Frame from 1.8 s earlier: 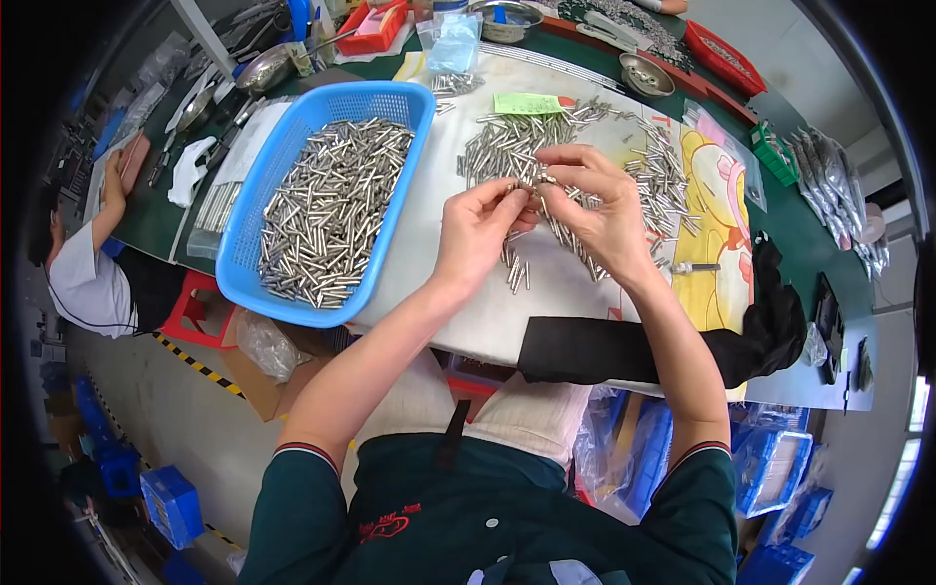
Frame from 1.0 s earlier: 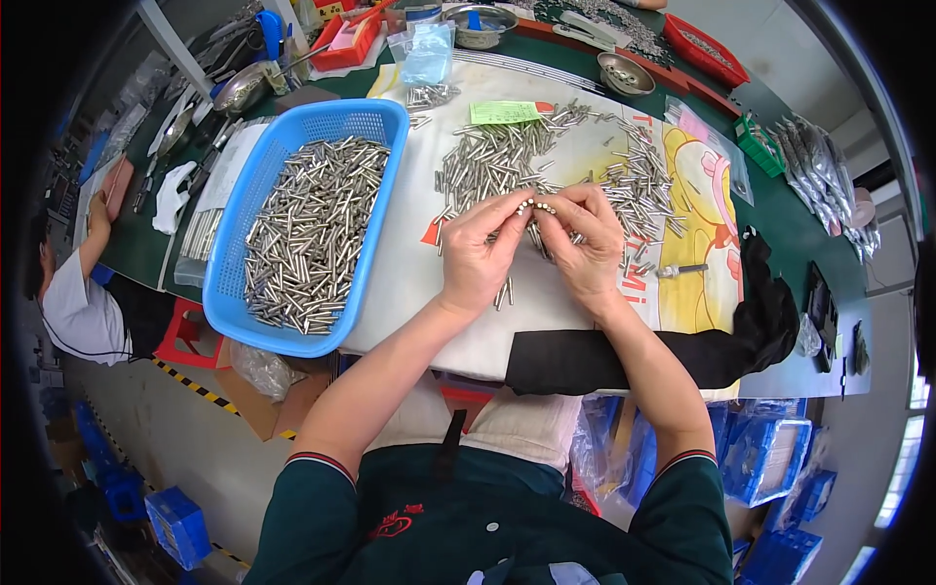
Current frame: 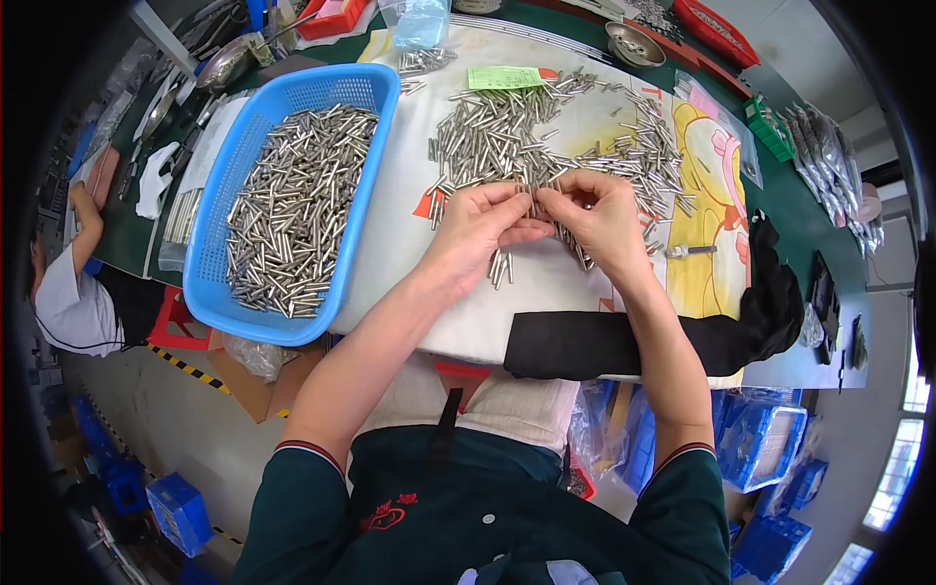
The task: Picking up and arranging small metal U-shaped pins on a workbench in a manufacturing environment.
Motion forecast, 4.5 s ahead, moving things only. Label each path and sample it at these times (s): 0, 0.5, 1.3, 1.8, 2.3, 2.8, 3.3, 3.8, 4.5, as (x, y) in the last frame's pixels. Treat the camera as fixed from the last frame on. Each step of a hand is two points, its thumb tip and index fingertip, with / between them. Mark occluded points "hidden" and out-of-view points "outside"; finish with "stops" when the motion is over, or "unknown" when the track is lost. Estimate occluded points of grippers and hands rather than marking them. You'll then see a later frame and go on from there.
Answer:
bunch of small metal pins: (531, 199) (525, 195) (530, 199) (508, 209) (518, 192) (521, 191) (522, 188) (506, 209) hidden
left hand: (523, 193)/(540, 198) (528, 201)/(538, 205) (514, 194)/(535, 197) (510, 188)/(522, 187) (522, 199)/(538, 193) (519, 199)/(536, 184) (519, 198)/(534, 182) (492, 193)/(526, 195) (279, 194)/(275, 147)
right hand: (539, 196)/(543, 199) (539, 199)/(542, 203) (543, 188)/(548, 193) (521, 218)/(522, 211) (535, 203)/(539, 203) (532, 201)/(539, 201) (530, 196)/(541, 199) (557, 170)/(556, 189) (523, 273)/(505, 260)

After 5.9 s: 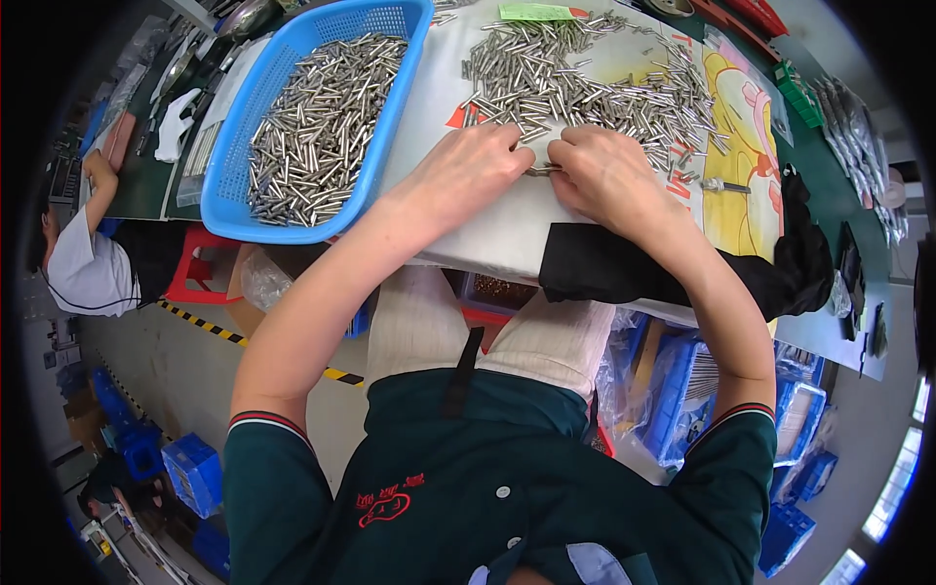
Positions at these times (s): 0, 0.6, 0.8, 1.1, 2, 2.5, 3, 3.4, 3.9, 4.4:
bunch of small metal pins: (541, 168) (562, 177) (561, 174) (548, 171) (559, 166) (546, 172) (550, 140) (554, 113) (558, 80) (563, 96)
left hand: (502, 170)/(503, 163) (501, 171)/(507, 164) (504, 170)/(508, 163) (506, 175)/(513, 168) (505, 172)/(512, 164) (507, 171)/(513, 164) (506, 176)/(510, 168) (503, 172)/(506, 163) (541, 83)/(544, 71) (548, 94)/(553, 79)
right hand: (558, 171)/(566, 169) (584, 185)/(587, 184) (584, 170)/(587, 168) (563, 168)/(565, 161) (571, 161)/(575, 156) (560, 177)/(566, 176) (565, 180)/(563, 177) (566, 169)/(568, 168) (559, 92)/(560, 79) (563, 103)/(564, 83)

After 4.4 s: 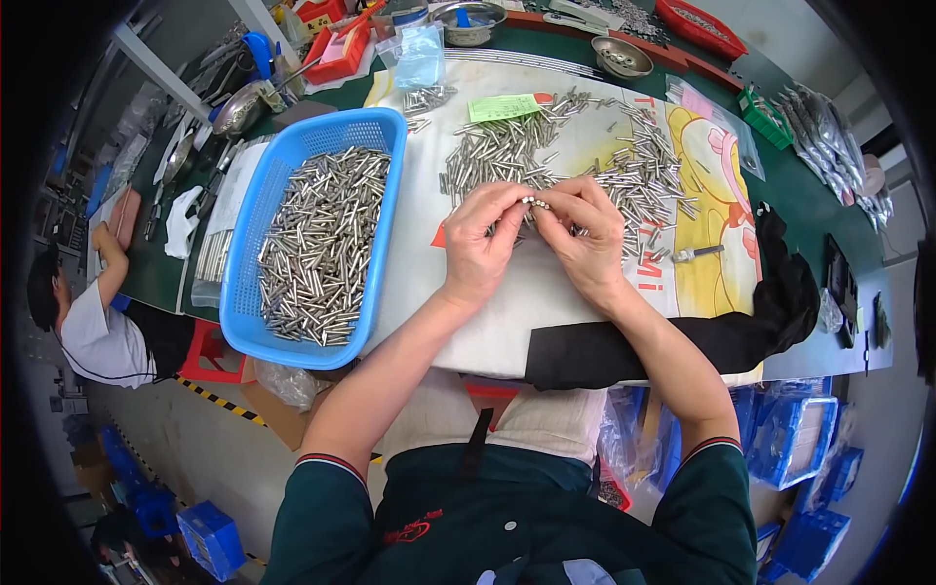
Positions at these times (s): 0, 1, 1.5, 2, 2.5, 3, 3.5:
bunch of small metal pins: (534, 203) (539, 221) (536, 231) (534, 237) (527, 246) hidden hidden
left hand: (519, 207)/(522, 192) (526, 215)/(538, 219) (517, 219)/(533, 224) (510, 222)/(528, 230) (523, 230)/(548, 239) (302, 213)/(298, 174) (472, 297)/(479, 269)
right hand: (534, 212)/(532, 194) (540, 218)/(543, 226) (536, 219)/(546, 236) (536, 223)/(552, 241) (563, 208)/(587, 235) (555, 208)/(579, 233) (536, 223)/(547, 225)

